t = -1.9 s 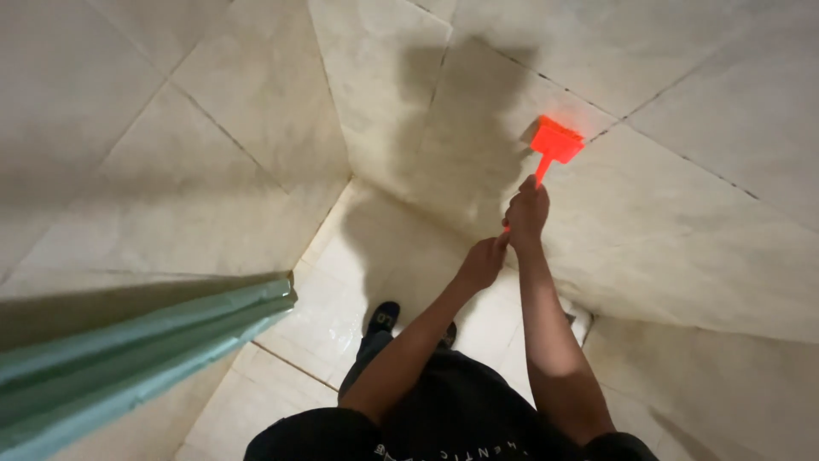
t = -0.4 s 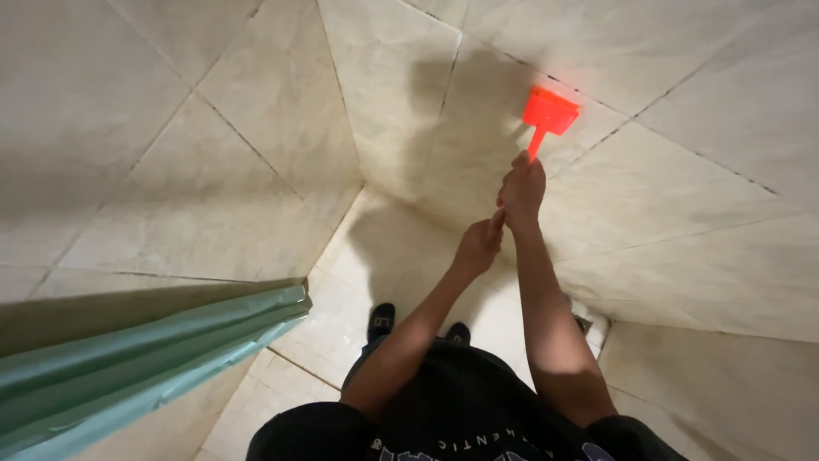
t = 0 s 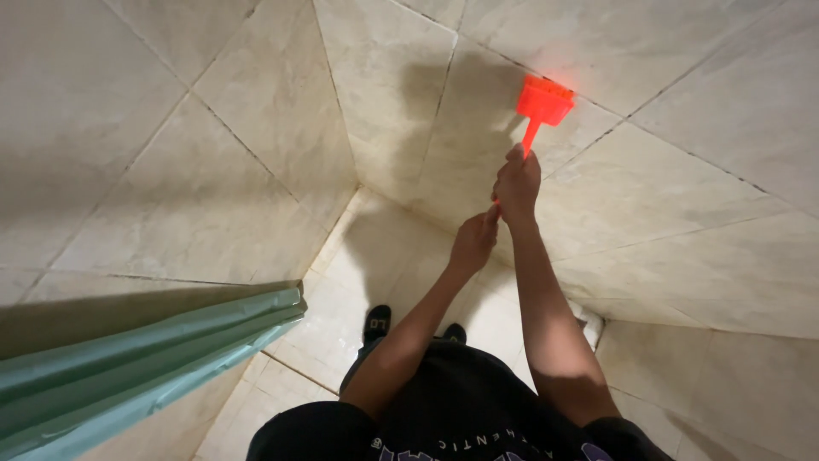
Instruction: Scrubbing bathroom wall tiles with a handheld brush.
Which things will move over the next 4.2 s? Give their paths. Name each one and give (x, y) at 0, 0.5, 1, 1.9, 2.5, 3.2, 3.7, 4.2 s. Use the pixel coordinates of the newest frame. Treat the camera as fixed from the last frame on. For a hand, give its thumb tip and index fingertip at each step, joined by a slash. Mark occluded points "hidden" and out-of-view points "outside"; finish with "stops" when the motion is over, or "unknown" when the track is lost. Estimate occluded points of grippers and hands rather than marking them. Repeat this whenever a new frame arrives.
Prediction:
orange long-handled scrub brush: (534, 125) (510, 127) (498, 130) (468, 133) (458, 108) (461, 113) (481, 113) (488, 122)
left hand: (493, 208)/(491, 240) (477, 209)/(477, 244) (473, 210)/(475, 241) (463, 219)/(463, 238) (441, 203)/(451, 224) (450, 208)/(454, 224) (450, 217)/(448, 224) (452, 226)/(451, 219)
right hand: (518, 147)/(506, 162) (494, 152)/(487, 165) (484, 155)/(478, 164) (455, 171)/(449, 183) (448, 156)/(441, 165) (450, 146)/(443, 158) (460, 147)/(452, 159) (467, 151)/(458, 163)

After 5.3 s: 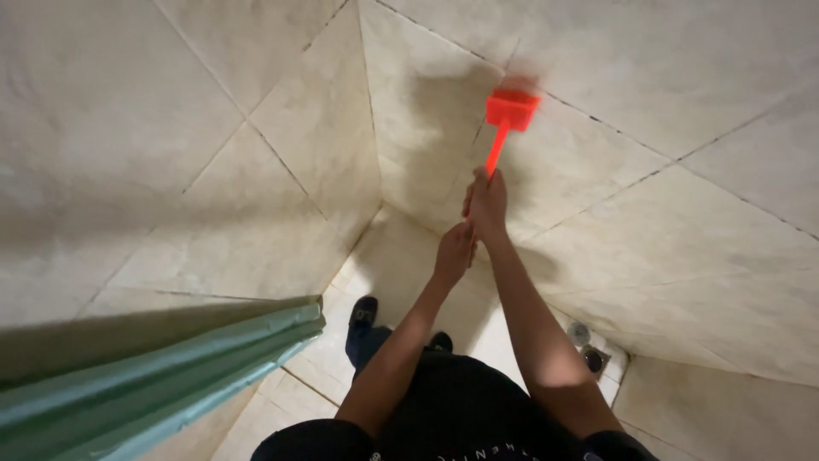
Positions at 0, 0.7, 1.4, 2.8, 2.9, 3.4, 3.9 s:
orange long-handled scrub brush: (502, 133) (464, 123) (429, 110) (405, 88) (407, 100) (397, 79) (382, 73)
left hand: (470, 222)/(474, 247) (446, 222)/(444, 238) (421, 214)/(420, 225) (400, 188)/(404, 206) (398, 187)/(404, 206) (391, 173)/(402, 191) (379, 164)/(389, 185)
right hand: (481, 169)/(474, 177) (443, 153)/(439, 170) (408, 140)/(405, 157) (388, 122)/(389, 140) (388, 123)/(390, 142) (380, 106)/(382, 127) (369, 101)/(372, 122)

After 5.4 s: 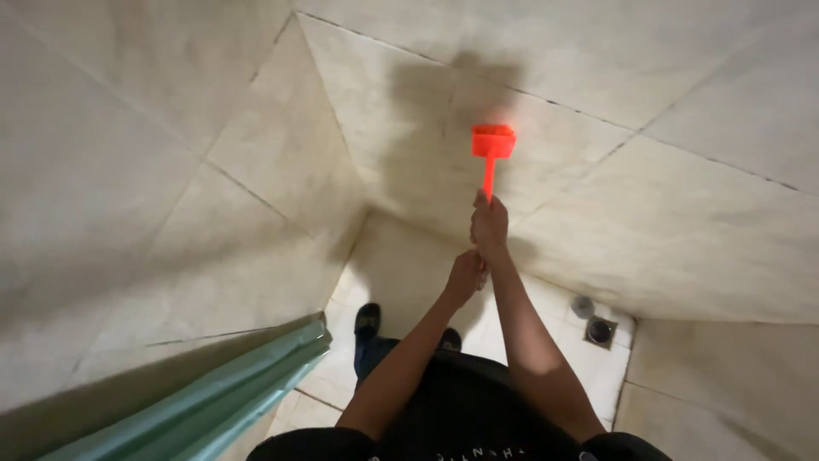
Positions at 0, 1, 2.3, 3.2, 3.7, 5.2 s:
orange long-handled scrub brush: (490, 161) (551, 175) (623, 174) (645, 187) (642, 195) (615, 190)
left hand: (483, 253)/(482, 271) (524, 256)/(523, 280) (588, 271)/(580, 284) (598, 280)/(593, 292) (607, 301)/(601, 305) (581, 269)/(579, 293)
right hand: (482, 191)/(476, 207) (542, 201)/(530, 218) (615, 202)/(599, 220) (635, 212)/(619, 233) (642, 219)/(626, 240) (602, 212)/(590, 229)

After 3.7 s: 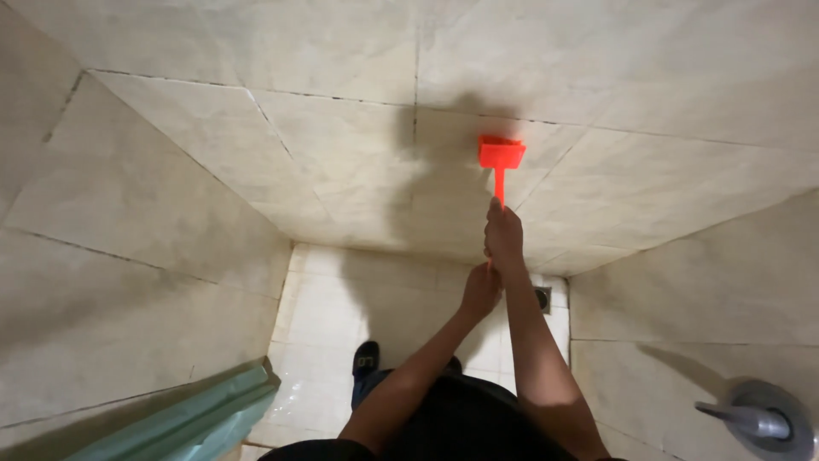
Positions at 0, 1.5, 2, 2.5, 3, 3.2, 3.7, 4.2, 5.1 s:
orange long-handled scrub brush: (499, 173) (472, 174) (464, 166) (455, 166) (461, 169) (469, 172) (482, 170) (503, 168) (507, 157)
left hand: (499, 278)/(495, 282) (463, 256)/(467, 280) (456, 253)/(459, 274) (450, 251)/(458, 274) (457, 249)/(464, 274) (459, 250)/(463, 276) (469, 252)/(472, 278) (483, 253)/(485, 278) (490, 250)/(491, 271)
right hand: (495, 199)/(488, 221) (465, 198)/(459, 217) (456, 192)/(451, 213) (448, 193)/(445, 214) (457, 192)/(453, 213) (460, 194)/(454, 216) (474, 193)/(467, 215) (494, 195)/(486, 215) (501, 187)/(493, 210)

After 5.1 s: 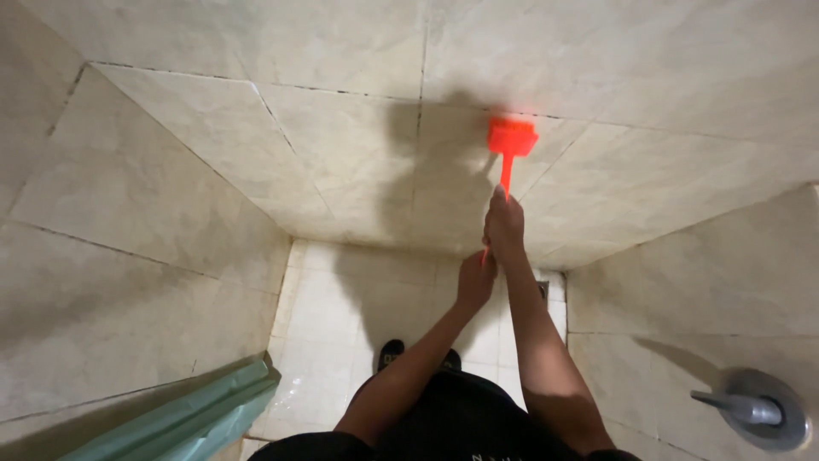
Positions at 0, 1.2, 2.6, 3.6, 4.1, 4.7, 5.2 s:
orange long-handled scrub brush: (508, 159) (479, 121) (505, 125) (512, 139) (515, 146) (535, 136) (544, 137)
left hand: (491, 252)/(492, 273) (467, 220)/(472, 245) (488, 221)/(493, 249) (498, 234)/(496, 251) (501, 235)/(496, 258) (509, 235)/(508, 261) (516, 236)/(514, 263)
right hand: (501, 189)/(493, 212) (469, 154)/(465, 178) (497, 157)/(490, 181) (505, 165)/(498, 190) (508, 172)/(499, 198) (523, 169)/(516, 194) (533, 170)/(525, 197)

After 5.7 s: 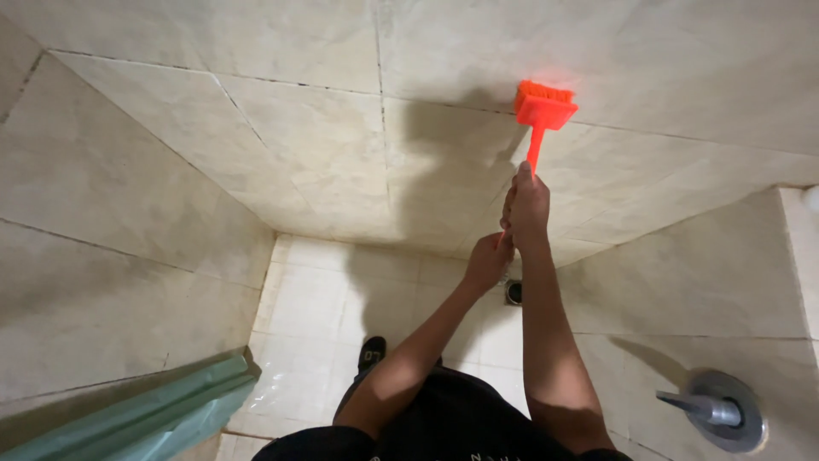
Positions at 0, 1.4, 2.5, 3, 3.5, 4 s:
orange long-handled scrub brush: (537, 132) (442, 113) (432, 139) (461, 139) (479, 133) (476, 123)
left hand: (510, 230)/(505, 259) (429, 214)/(434, 238) (413, 234)/(421, 252) (440, 233)/(441, 256) (470, 236)/(466, 246) (478, 217)/(478, 235)
right hand: (526, 164)/(516, 191) (427, 151)/(427, 177) (412, 173)/(408, 194) (443, 175)/(437, 198) (467, 167)/(462, 189) (471, 151)/(468, 174)

